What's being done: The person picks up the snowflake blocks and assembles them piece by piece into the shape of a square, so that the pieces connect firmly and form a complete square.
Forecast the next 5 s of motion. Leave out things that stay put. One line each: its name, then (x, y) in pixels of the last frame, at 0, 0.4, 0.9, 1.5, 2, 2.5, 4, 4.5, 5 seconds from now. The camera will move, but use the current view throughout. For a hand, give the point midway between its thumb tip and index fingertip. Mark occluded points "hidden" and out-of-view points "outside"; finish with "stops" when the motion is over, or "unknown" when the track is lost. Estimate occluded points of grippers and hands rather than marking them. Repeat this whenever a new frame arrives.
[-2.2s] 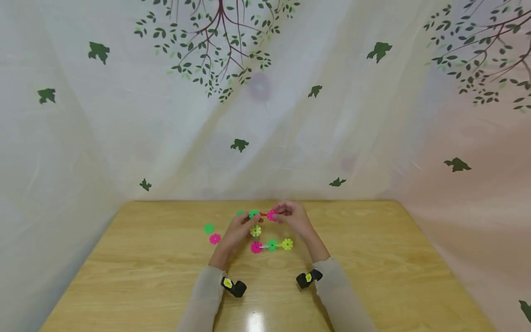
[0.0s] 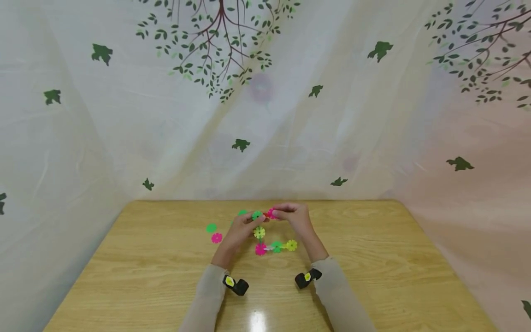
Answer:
multicolored snowflake block assembly: (260, 232) (256, 237) (248, 248) (243, 252) (242, 256) (244, 255) (252, 239) stops
pink snowflake block: (271, 214) (268, 218) (264, 229) (259, 233) (257, 238) (259, 234) (264, 219) stops
green snowflake block: (243, 213) (243, 213) (243, 213) (243, 213) (242, 216) (265, 221) (273, 217) stops
left hand: (267, 217) (263, 221) (256, 232) (252, 236) (252, 236) (258, 236) (265, 220) stops
right hand: (274, 208) (269, 213) (266, 219) (254, 214) (242, 216) (265, 223) (274, 217) stops

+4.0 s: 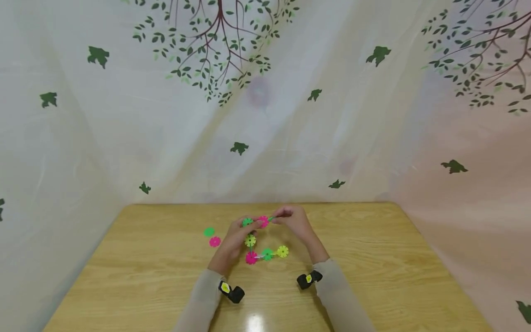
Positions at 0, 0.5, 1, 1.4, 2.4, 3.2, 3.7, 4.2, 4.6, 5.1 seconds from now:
multicolored snowflake block assembly: (251, 241) (250, 242) (249, 244) (247, 242) (247, 242) (246, 242) (240, 243) (233, 255) (236, 262) (236, 263)
pink snowflake block: (263, 221) (263, 221) (262, 222) (261, 222) (261, 222) (260, 223) (254, 224) (248, 235) (252, 242) (253, 244)
green snowflake block: (271, 219) (271, 219) (271, 220) (269, 221) (268, 221) (267, 222) (263, 224) (262, 233) (261, 241) (262, 243)
left hand: (263, 222) (264, 223) (262, 223) (261, 224) (259, 224) (259, 221) (254, 222) (248, 232) (251, 239) (252, 242)
right hand: (273, 219) (272, 218) (272, 219) (271, 220) (269, 220) (267, 222) (261, 223) (258, 218) (253, 222) (237, 223)

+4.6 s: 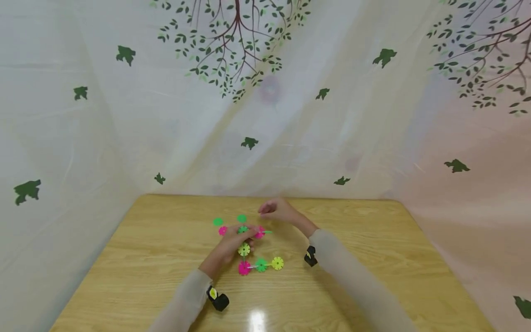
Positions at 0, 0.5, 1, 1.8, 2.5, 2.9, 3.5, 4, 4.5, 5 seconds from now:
multicolored snowflake block assembly: (244, 250) (245, 251) (248, 250) (252, 236) (256, 231) stops
pink snowflake block: (260, 232) (261, 234) (261, 231) (264, 216) (268, 212) (266, 212) stops
green snowflake block: (268, 231) (269, 234) (270, 230) (274, 219) (277, 211) stops
green snowflake block: (242, 219) (242, 219) (255, 220) (280, 211) (284, 209) (283, 210) stops
left hand: (259, 230) (260, 232) (261, 230) (263, 214) (271, 211) stops
right hand: (261, 214) (245, 215) (254, 221) (281, 208) stops

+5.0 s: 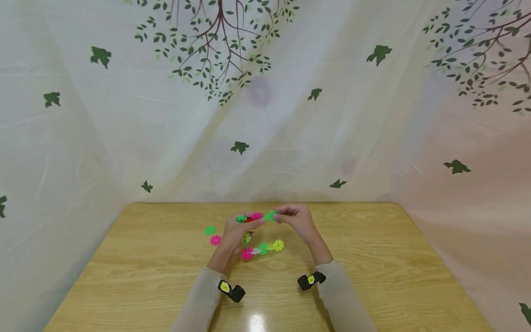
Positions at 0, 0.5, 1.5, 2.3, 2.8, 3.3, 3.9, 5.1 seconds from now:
multicolored snowflake block assembly: (246, 238) (247, 239) (237, 245) (218, 245) (214, 245) (213, 244) (225, 244) (260, 264)
pink snowflake block: (256, 217) (256, 216) (252, 225) (231, 224) (228, 224) (226, 223) (236, 223) (248, 244)
green snowflake block: (266, 217) (266, 217) (260, 224) (240, 223) (236, 223) (234, 222) (243, 221) hidden
green snowflake block: (272, 215) (271, 215) (267, 222) (247, 221) (244, 222) (243, 220) (250, 219) (251, 226)
white snowflake block: hidden hidden hidden (228, 245) (228, 245) (227, 243) (252, 234) hidden
left hand: (263, 217) (262, 218) (249, 221) (227, 221) (222, 222) (222, 221) (230, 222) (249, 232)
right hand: (274, 213) (273, 213) (268, 219) (251, 234) (234, 240) (229, 243) (253, 233) (254, 224)

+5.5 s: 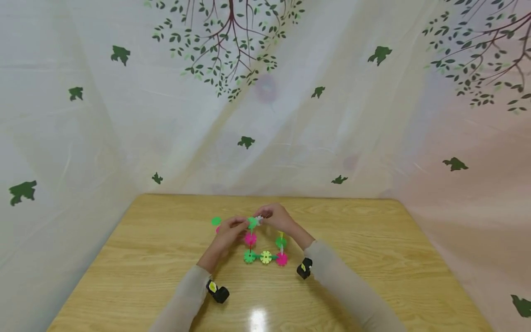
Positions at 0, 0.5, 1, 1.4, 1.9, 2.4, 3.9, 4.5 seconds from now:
multicolored snowflake block assembly: (265, 257) (273, 253) (273, 256) (275, 257) (275, 256) (277, 257) (275, 265) (276, 266)
pink snowflake block: (251, 240) (255, 239) (256, 241) (256, 242) (258, 242) (259, 241) (256, 252) (257, 252)
green snowflake block: (251, 231) (253, 233) (255, 234) (256, 234) (257, 233) (258, 233) (257, 244) (257, 244)
green snowflake block: (253, 223) (252, 223) (254, 225) (255, 227) (256, 225) (257, 225) (256, 235) (257, 237)
white snowflake block: (259, 219) (262, 220) (264, 222) (263, 223) (263, 222) (264, 222) (263, 233) (264, 236)
left hand: (250, 223) (250, 224) (252, 225) (252, 226) (253, 225) (254, 226) (254, 235) (254, 236)
right hand: (258, 218) (263, 221) (265, 222) (264, 223) (264, 223) (264, 223) (262, 235) (248, 210)

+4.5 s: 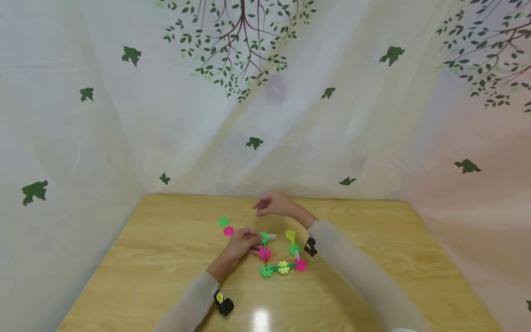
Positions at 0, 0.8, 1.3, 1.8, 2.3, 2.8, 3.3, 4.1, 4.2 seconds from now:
multicolored snowflake block assembly: (284, 267) (284, 269) (285, 271) (288, 271) (298, 266) (295, 271) (280, 280) (273, 279) (271, 278)
pink snowflake block: (265, 254) (265, 256) (266, 258) (270, 256) (280, 250) (275, 254) (262, 262) (255, 261) (252, 260)
green snowflake block: (265, 245) (265, 248) (267, 249) (271, 248) (280, 242) (275, 246) (262, 253) (254, 250) (253, 250)
green snowflake block: (265, 238) (265, 240) (267, 241) (271, 239) (280, 234) (274, 237) (262, 245) (252, 240) (250, 239)
white snowflake block: (272, 237) (273, 239) (275, 240) (280, 238) (287, 232) (282, 237) (270, 245) (261, 241) (260, 239)
green snowflake block: (223, 222) (223, 222) (241, 219) (267, 222) (291, 220) (291, 236) (280, 244) (270, 240) (268, 240)
left hand: (262, 237) (263, 239) (264, 240) (269, 239) (277, 233) (272, 238) (260, 244) (258, 243) (256, 242)
right hand: (256, 212) (224, 221) (242, 220) (267, 223) (291, 217) (291, 234) (280, 242) (271, 239) (269, 238)

